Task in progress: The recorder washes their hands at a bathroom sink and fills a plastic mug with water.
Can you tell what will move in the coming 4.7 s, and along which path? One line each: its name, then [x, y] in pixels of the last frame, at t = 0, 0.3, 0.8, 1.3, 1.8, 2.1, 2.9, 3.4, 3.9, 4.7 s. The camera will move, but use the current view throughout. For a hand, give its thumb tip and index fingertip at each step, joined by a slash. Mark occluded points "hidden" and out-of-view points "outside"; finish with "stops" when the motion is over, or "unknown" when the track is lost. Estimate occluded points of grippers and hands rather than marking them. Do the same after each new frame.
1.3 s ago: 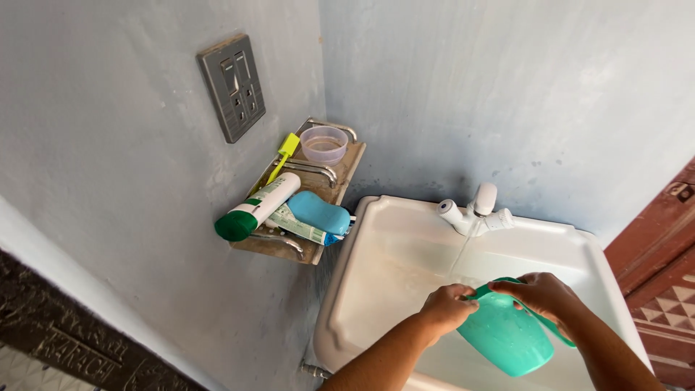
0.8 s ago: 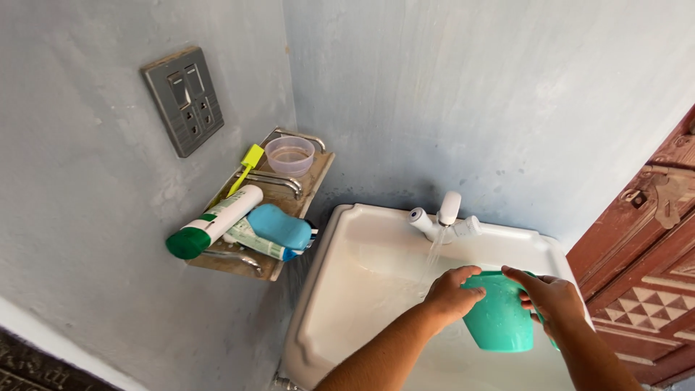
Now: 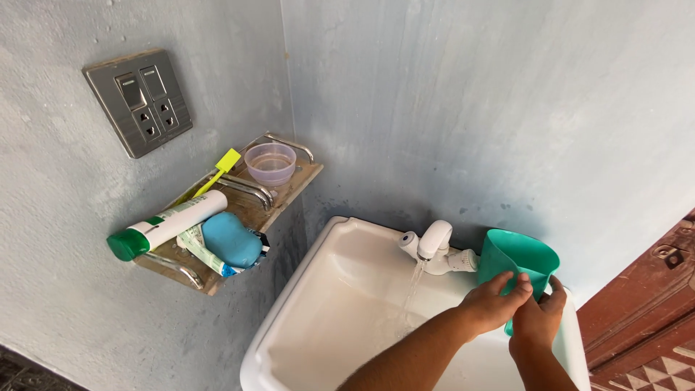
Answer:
left hand: [529, 286]/[511, 276] [518, 298]/[493, 288] [524, 300]/[499, 284] [435, 271]/[432, 268] [377, 246]/[396, 254] [383, 241]/[399, 252] [371, 300]/[378, 307] [364, 283]/[365, 289] [369, 304]/[373, 306] [383, 287]/[395, 291]
right hand: [521, 275]/[548, 278] [527, 282]/[553, 291] [555, 287]/[571, 289] [521, 280]/[533, 266] [416, 256]/[396, 250] [421, 264]/[407, 251] [422, 290]/[412, 280] [411, 262]/[391, 252] [411, 267]/[392, 260] [424, 278]/[417, 272]

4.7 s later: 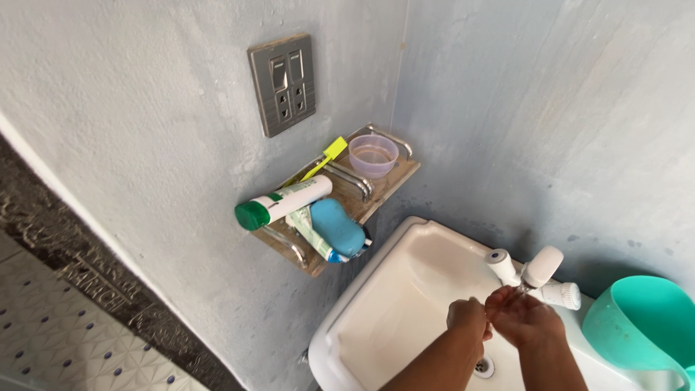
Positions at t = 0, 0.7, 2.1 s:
left hand: [473, 298]/[485, 304] [416, 310]/[422, 310] [518, 294]/[530, 315]
right hand: [521, 298]/[515, 291] [492, 283]/[475, 277] [563, 368]/[537, 360]

